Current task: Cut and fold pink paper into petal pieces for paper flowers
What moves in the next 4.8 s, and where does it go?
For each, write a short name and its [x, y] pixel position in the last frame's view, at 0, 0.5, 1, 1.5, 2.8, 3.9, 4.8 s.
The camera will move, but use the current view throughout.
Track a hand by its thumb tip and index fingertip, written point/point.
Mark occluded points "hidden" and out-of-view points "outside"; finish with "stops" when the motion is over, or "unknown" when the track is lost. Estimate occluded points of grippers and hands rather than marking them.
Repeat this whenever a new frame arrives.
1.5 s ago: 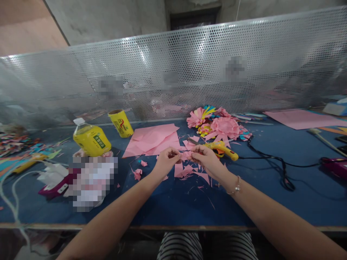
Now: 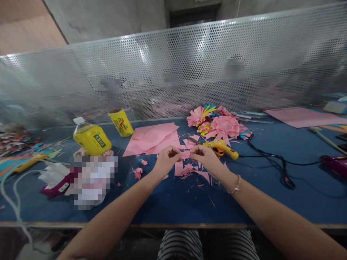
left hand: [182, 154]/[180, 155] [182, 154]/[179, 155] [182, 154]/[180, 155] [183, 154]/[180, 155] [182, 154]/[180, 154] [182, 154]/[181, 155] [178, 147]/[175, 148]

